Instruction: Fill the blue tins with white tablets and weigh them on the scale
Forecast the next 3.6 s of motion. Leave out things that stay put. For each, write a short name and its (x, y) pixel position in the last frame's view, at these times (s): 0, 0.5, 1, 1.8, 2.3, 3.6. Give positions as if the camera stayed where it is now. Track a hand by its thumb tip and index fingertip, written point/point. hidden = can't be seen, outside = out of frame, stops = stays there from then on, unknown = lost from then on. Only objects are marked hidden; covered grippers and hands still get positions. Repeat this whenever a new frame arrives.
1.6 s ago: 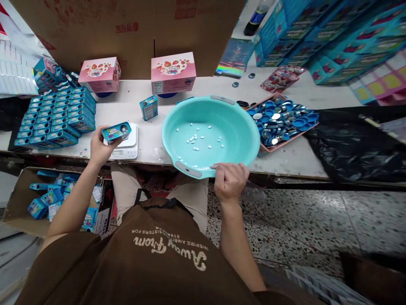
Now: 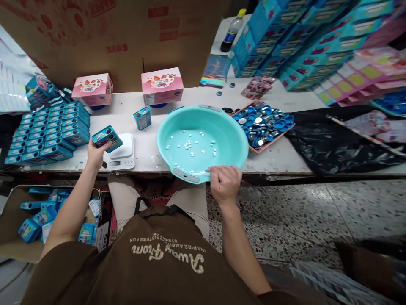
blue tin: (107, 139) (116, 142) (118, 141) (117, 142) (162, 125) (147, 121)
left hand: (113, 144)/(101, 137) (120, 145)/(111, 138) (82, 154)/(89, 158) (122, 147)/(109, 137) (161, 127)/(168, 119) (153, 130)/(146, 117)

